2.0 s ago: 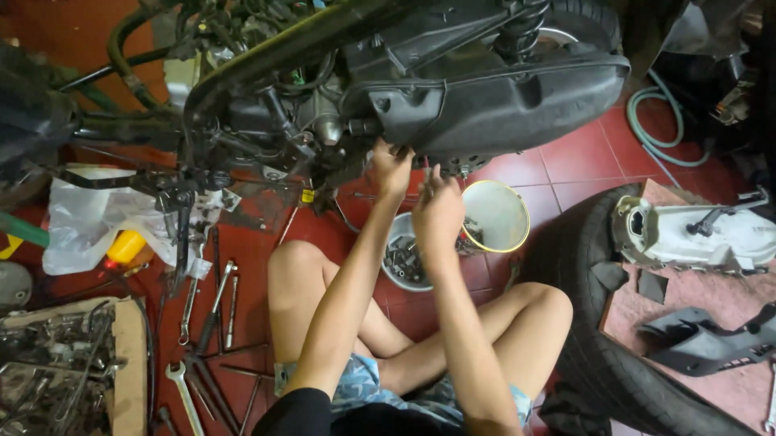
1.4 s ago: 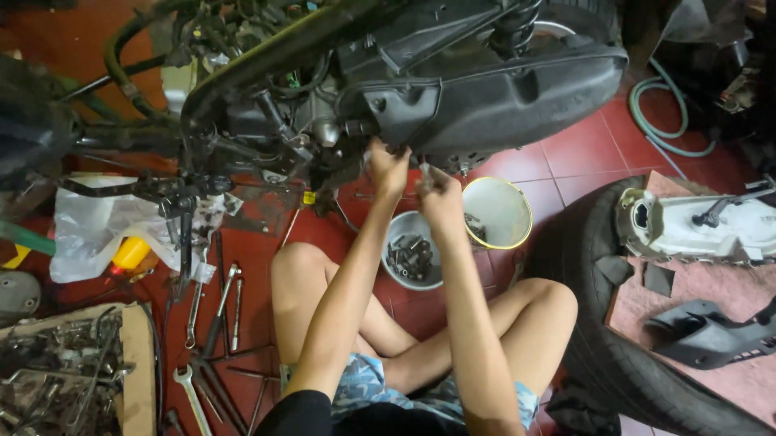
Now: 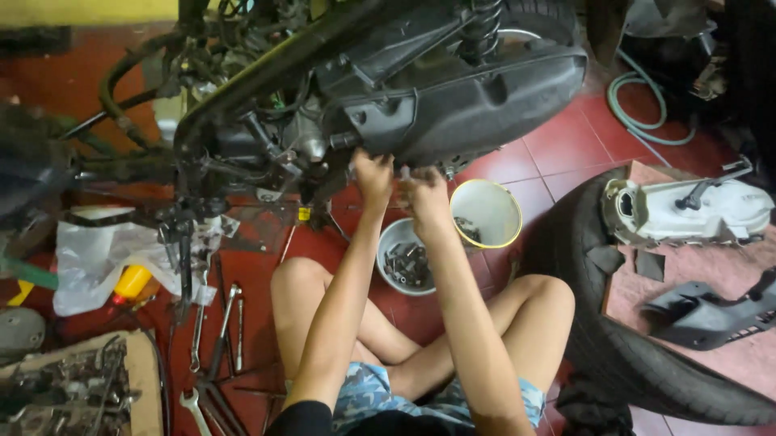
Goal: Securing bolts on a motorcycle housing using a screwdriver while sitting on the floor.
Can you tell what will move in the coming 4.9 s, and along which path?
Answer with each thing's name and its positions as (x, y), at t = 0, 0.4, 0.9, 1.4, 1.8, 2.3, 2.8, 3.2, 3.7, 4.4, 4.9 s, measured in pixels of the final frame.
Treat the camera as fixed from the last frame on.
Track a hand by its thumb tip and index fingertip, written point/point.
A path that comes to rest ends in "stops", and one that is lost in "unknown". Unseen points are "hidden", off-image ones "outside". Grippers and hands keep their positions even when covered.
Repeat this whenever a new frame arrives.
right hand: (404, 179)/(402, 179) (419, 178)/(413, 180) (411, 195)/(417, 176) (405, 179)/(408, 176) (408, 173)/(406, 173) (404, 189)/(411, 161) (408, 181)/(415, 164) (410, 164)/(409, 172) (406, 184)/(410, 168) (408, 182)/(412, 169) (418, 191)/(420, 166)

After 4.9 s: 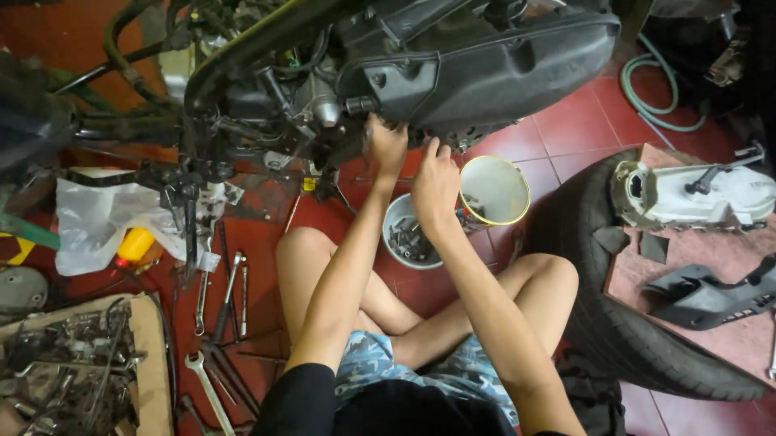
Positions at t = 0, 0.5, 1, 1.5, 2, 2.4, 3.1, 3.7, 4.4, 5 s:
red-shafted screwdriver: (429, 147) (420, 139) (432, 145) (423, 140) (416, 144) (420, 142) (414, 142) (459, 263) (522, 180) (591, 89)
left hand: (403, 124)/(394, 116) (400, 122)/(389, 111) (397, 122)/(387, 114) (399, 120)/(379, 108) (397, 124)/(374, 117) (396, 124)/(385, 117) (394, 128)/(379, 111) (463, 84)/(443, 109) (464, 94)/(466, 105) (463, 92)/(462, 116)
right hand: (431, 170)/(434, 144) (419, 140)/(421, 146) (431, 142)/(427, 144) (423, 152)/(428, 137) (417, 137)/(415, 145) (421, 138)/(412, 144) (413, 138)/(407, 146) (460, 267)/(450, 266) (517, 208)/(537, 207) (549, 58)/(567, 82)

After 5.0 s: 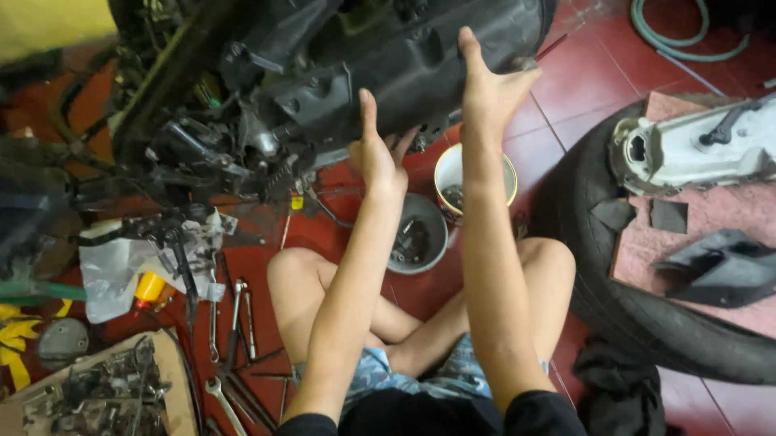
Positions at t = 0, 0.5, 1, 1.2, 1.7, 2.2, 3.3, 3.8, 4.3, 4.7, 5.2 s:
red-shafted screwdriver: (533, 61) (466, 183) (427, 255) (434, 251) (449, 248) (440, 248) (437, 243) (434, 237) stops
left hand: (360, 98)/(386, 117) (341, 177)/(345, 167) (337, 245)/(341, 233) (339, 246)/(346, 234) (359, 265)/(365, 253) (375, 236)/(383, 231) (390, 245)/(403, 242) (373, 227)/(383, 219) (381, 231)/(384, 222) (372, 222)/(374, 212) (379, 224)/(381, 215)
right hand: (469, 34)/(508, 54) (465, 154)/(502, 139) (412, 253)/(420, 249) (418, 258)/(430, 250) (440, 260)/(444, 246) (430, 258)/(442, 242) (425, 254)/(436, 241) (423, 248)/(426, 241) (422, 245)/(426, 239) stops

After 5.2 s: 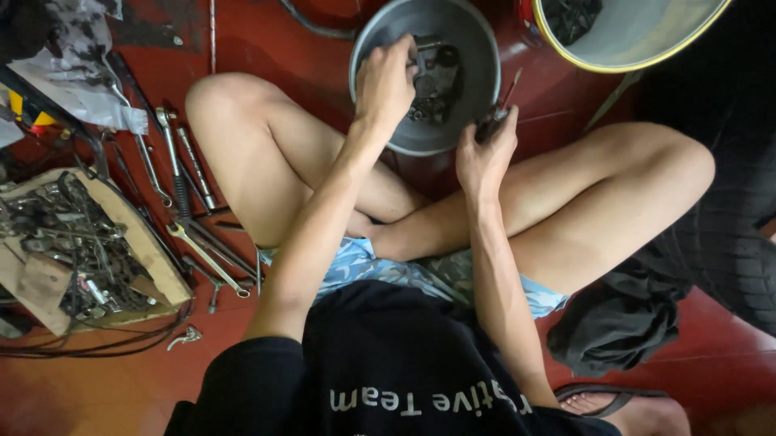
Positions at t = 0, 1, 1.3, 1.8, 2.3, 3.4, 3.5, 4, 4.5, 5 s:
left hand: (409, 69)/(413, 53) (423, 82)/(426, 70) (438, 118)/(443, 94) (398, 87)/(409, 80) (408, 88)/(425, 75) (387, 64)/(404, 46) (403, 71)/(423, 55) (442, 92)/(449, 87) (435, 98)/(440, 93) (425, 160)/(431, 157)

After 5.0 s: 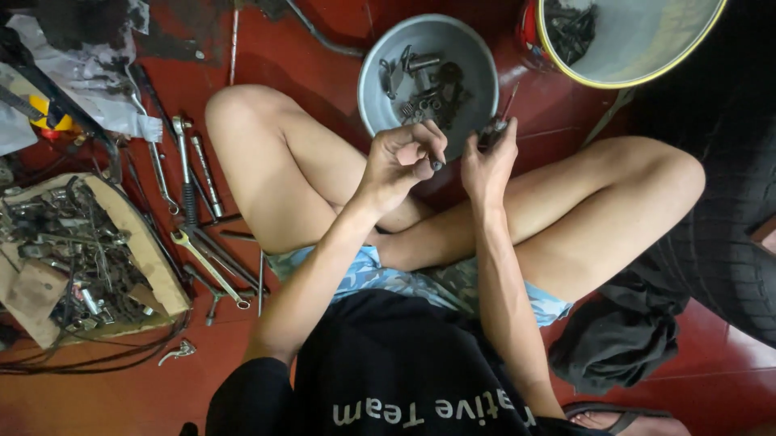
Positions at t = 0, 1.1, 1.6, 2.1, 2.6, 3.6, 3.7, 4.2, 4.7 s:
red-shafted screwdriver: (498, 125) (659, 242) hidden outside outside outside outside outside outside
small dark screw: (436, 163) (586, 239) hidden hidden hidden hidden hidden hidden hidden
left hand: (440, 162)/(445, 161) (560, 180)/(592, 130) outside unknown
right hand: (472, 134)/(492, 121) (676, 271)/(655, 238) unknown

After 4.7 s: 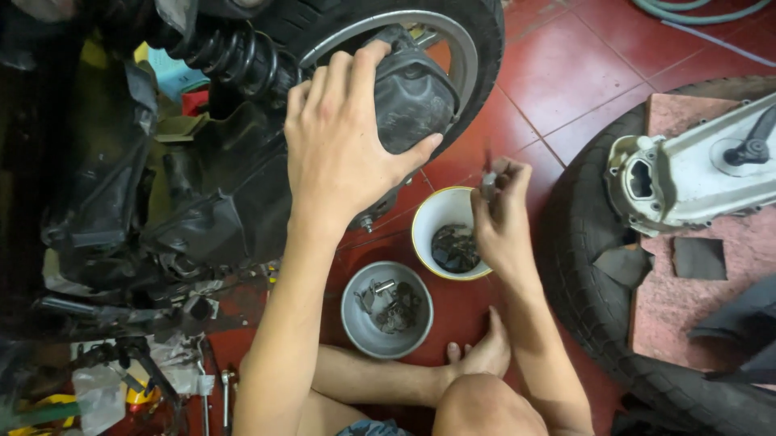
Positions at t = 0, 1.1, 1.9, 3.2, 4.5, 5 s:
red-shafted screwdriver: (490, 182) (487, 171) (486, 181) (515, 178) (504, 174) (507, 166)
small dark screw: (455, 119) (454, 120) (451, 131) hidden (469, 137) (471, 129)
left hand: (430, 140)/(385, 48) (431, 136)/(382, 46) (431, 140)/(377, 59) (449, 123)/(403, 48) (453, 122)/(412, 57) (455, 119)/(413, 50)
right hand: (478, 195)/(493, 164) (499, 196)/(498, 172) (497, 190)/(501, 183) (494, 199)/(512, 171) (513, 195)/(516, 170) (520, 205)/(509, 161)

